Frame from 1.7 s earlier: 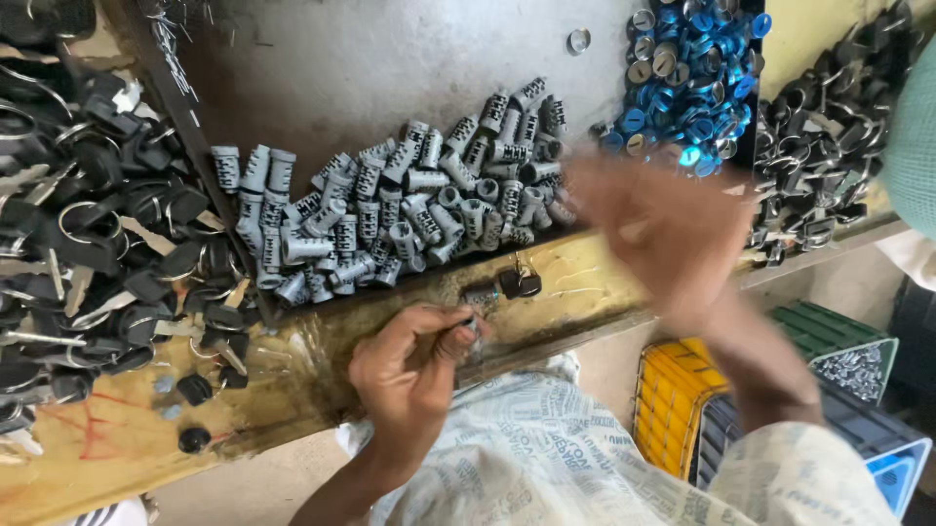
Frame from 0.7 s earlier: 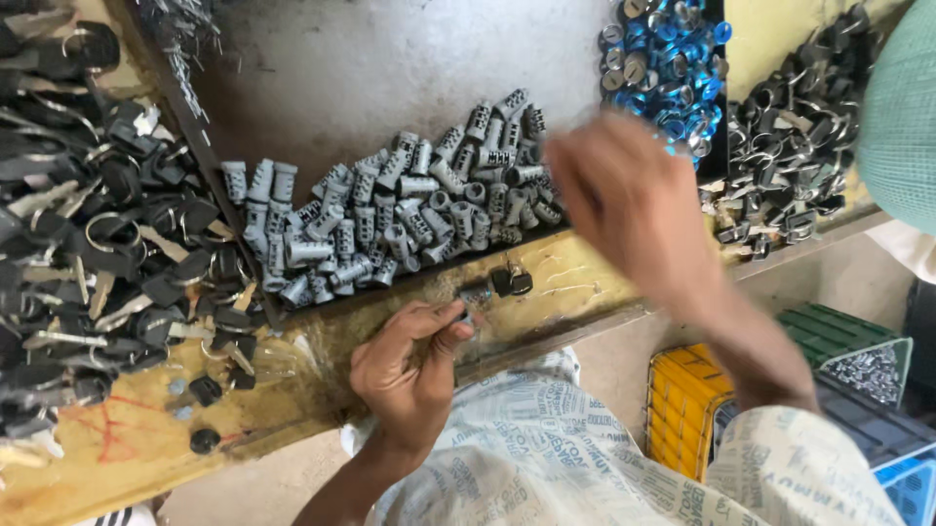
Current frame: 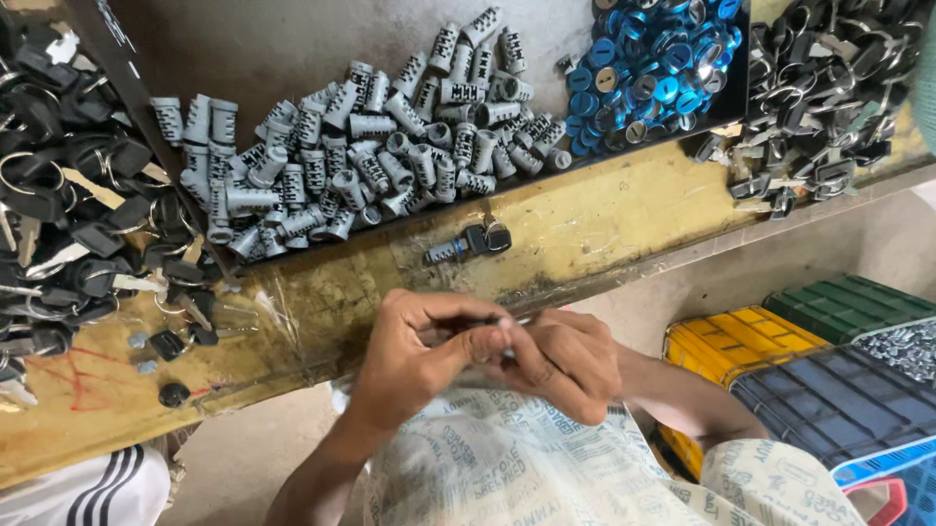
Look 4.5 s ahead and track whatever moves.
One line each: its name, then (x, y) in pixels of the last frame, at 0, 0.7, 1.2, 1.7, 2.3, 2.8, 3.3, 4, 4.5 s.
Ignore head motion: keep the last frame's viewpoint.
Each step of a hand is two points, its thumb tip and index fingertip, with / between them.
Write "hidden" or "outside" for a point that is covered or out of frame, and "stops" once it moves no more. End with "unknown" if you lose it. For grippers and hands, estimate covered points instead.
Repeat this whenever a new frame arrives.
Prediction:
grey lock cylinder: (505, 348) (402, 267) (419, 299) (425, 293) (416, 285) hidden hidden hidden hidden
blue lock cap: (507, 351) (405, 265) (423, 298) (427, 292) hidden hidden hidden hidden hidden
grey lock cylinder with blue cap: (446, 250) (453, 279) hidden hidden hidden hidden hidden hidden hidden
black-headed keys on a ring: (487, 238) (494, 273) (511, 293) (484, 290) (469, 288) hidden hidden hidden hidden
left hand: (515, 331)/(526, 321) (414, 263)/(410, 243) (429, 301)/(431, 273) (406, 289)/(423, 267) (407, 283)/(424, 259) (356, 263)/(372, 254) (353, 255)/(369, 248) (392, 256)/(402, 249) (377, 260)/(384, 257)
right hand: (489, 343)/(510, 322) (496, 289)/(505, 263) (495, 287)/(510, 273) (444, 296)/(462, 297) (443, 301)/(436, 285) outside outside outside outside

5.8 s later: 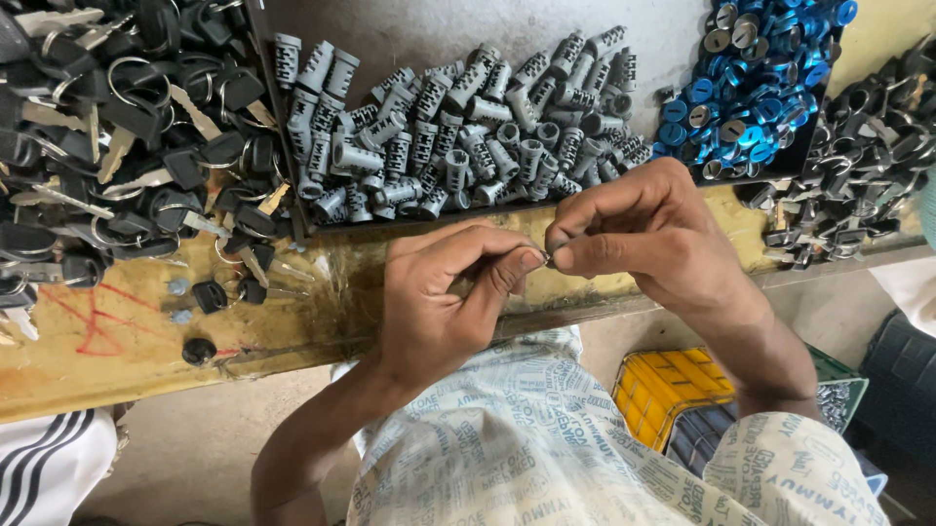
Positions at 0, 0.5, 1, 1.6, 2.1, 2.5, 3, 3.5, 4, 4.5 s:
tiny metal lock shutter: (546, 259) (539, 256) (512, 236) (489, 242) (469, 247) (454, 251) (532, 284) (522, 285) hidden hidden
left hand: (535, 252)/(532, 254) (530, 249)/(529, 256) (507, 246)/(496, 244) (440, 258)/(443, 257) (449, 255)/(453, 257) (439, 251)/(455, 247) (513, 278)/(532, 276) (507, 282)/(522, 274) (480, 271)/(500, 266) (483, 235)/(500, 252)
right hand: (568, 250)/(558, 240) (559, 251)/(551, 243) (530, 240)/(530, 233) outside outside (472, 245)/(474, 219) (539, 284)/(565, 282) (545, 271)/(558, 263) (596, 100)/(589, 81) (636, 56)/(614, 57)

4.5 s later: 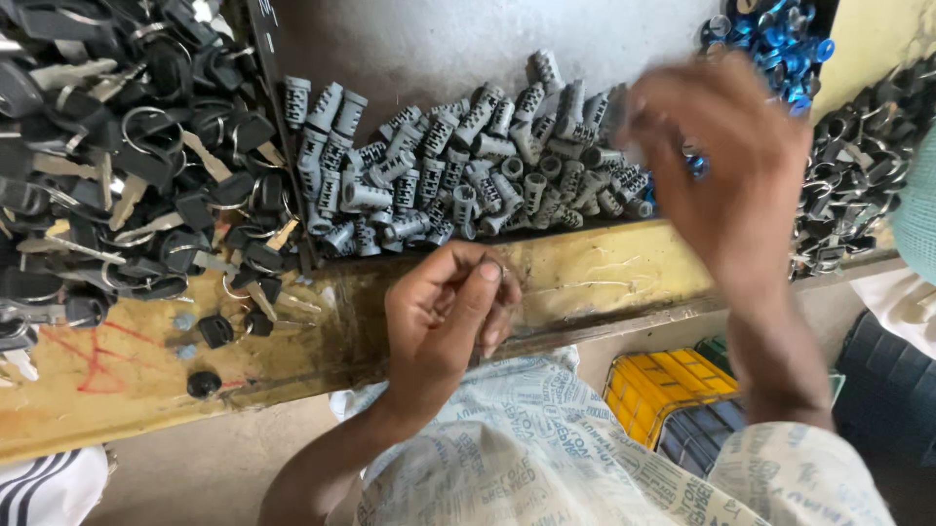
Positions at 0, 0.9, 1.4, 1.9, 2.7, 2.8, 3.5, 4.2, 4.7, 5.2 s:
grey lock cylinder: hidden (561, 278) (530, 280) (502, 281) (496, 278) (496, 278) (567, 314) (566, 311) (562, 296) (533, 303)
blue lock cap: hidden hidden hidden hidden (653, 53) (653, 53) (582, 312) (579, 310) (572, 296) (540, 301)
black-headed keys on a ring: hidden hidden hidden hidden hidden hidden hidden hidden (730, 283) (603, 307)
left hand: (496, 276)/(512, 291) (549, 279)/(542, 284) (527, 288)/(525, 277) (499, 284)/(499, 272) (489, 275)/(496, 272) (490, 276)/(495, 273) (571, 312)/(560, 299) (580, 316)/(581, 307) (585, 299)/(577, 286) (549, 303)/(549, 281)
right hand: (638, 109)/(619, 112) (571, 293)/(586, 257) (549, 277)/(588, 255) (720, 6)/outside (652, 69)/(681, 53) (672, 75)/(691, 51) (587, 328)/(603, 300) (631, 341)/(639, 315) (748, 290)/(744, 287) (618, 296)/(616, 292)

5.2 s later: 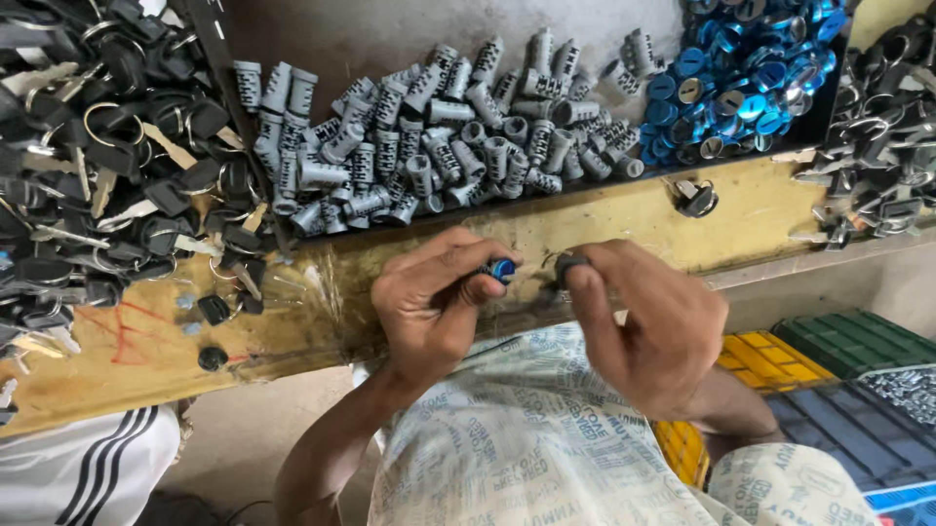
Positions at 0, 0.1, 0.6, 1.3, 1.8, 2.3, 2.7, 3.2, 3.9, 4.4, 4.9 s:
grey lock cylinder: (494, 272) (499, 288) (479, 274) (503, 240) (489, 257) (498, 251) stops
blue lock cap: (502, 269) (506, 286) (482, 272) (506, 234) (506, 241) stops
black-headed keys on a ring: (563, 272) (531, 275) (522, 282) (529, 234) (542, 251) (536, 245) stops
left hand: (503, 270)/(507, 247) (502, 282)/(511, 263) (477, 272)/(479, 255) (505, 232)/(509, 211) (483, 267)/(506, 239) (460, 246)/(459, 233) (478, 263)/(491, 267) (478, 259)/(477, 254) (479, 272)/(487, 268) (475, 278)/(471, 272) (418, 263)/(429, 260)
right hand: (579, 259)/(579, 255) (547, 268)/(554, 259) (534, 277)/(544, 271) (512, 280)/(528, 220) unknown

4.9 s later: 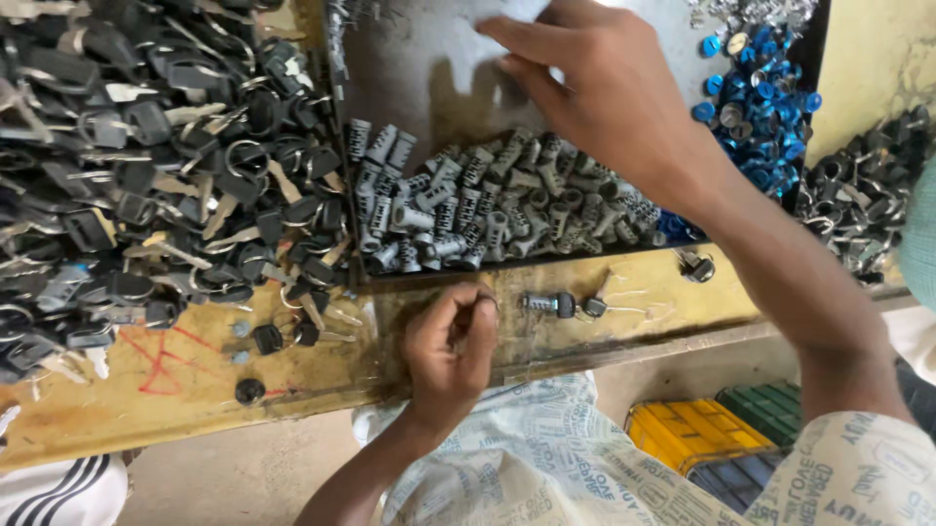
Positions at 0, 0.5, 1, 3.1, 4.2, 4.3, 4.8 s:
left hand: (488, 310)/(494, 308) (493, 302)/(499, 304) (487, 297)/(503, 297) (521, 299)/(529, 298) (573, 308)/(577, 325) (573, 307)/(577, 320) (571, 308)/(561, 307)
right hand: (511, 66)/(485, 29) (488, 50)/(471, 46) (521, 245)/(529, 223) (639, 61)/(644, 41) (607, 315)/(604, 288) (610, 314)/(603, 290) (599, 317)/(589, 293)

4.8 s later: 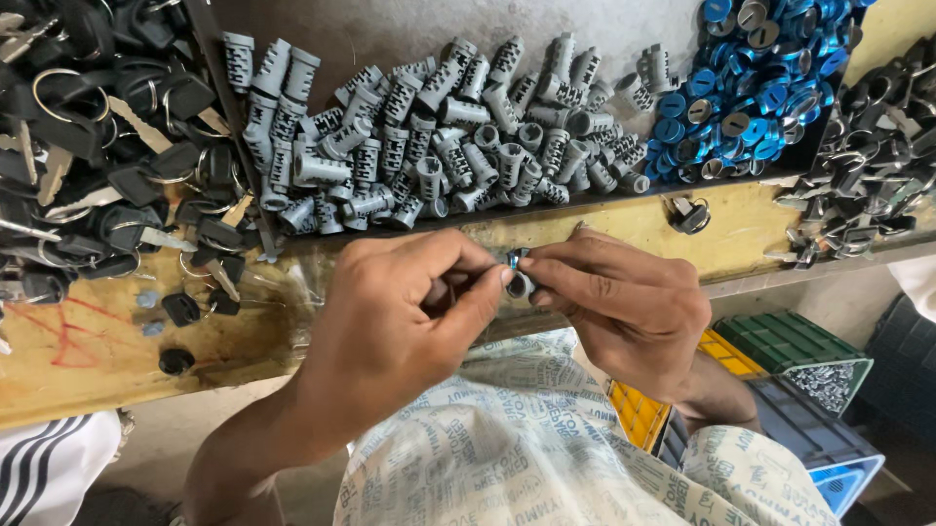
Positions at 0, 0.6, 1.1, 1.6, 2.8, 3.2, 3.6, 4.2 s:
grey lock cylinder: (492, 261) (492, 261) (492, 261) (492, 261) (492, 261) (492, 261) (499, 260) (546, 261)
blue lock cap: (513, 259) (513, 259) (513, 259) (513, 259) (513, 259) (513, 259) (512, 266) (543, 266)
black-headed keys on a ring: (540, 261) (540, 261) (540, 261) (540, 261) (540, 261) (540, 261) (533, 268) (537, 294)
grey lock cylinder: (518, 283) (518, 283) (513, 286) (466, 266) (506, 317) (541, 318) (476, 299) (472, 322)
blue lock cap: hidden hidden hidden hidden (514, 317) (548, 315) (482, 297) (478, 319)
left hand: (501, 281)/(492, 278) (497, 283)/(490, 286) (509, 292)/(504, 280) (466, 272)/(462, 263) (520, 318)/(504, 294) (566, 313)/(575, 301) (481, 312)/(485, 287) (481, 332)/(490, 298)
right hand: (547, 283)/(530, 259) (548, 289)/(536, 261) (504, 308)/(526, 285) unknown

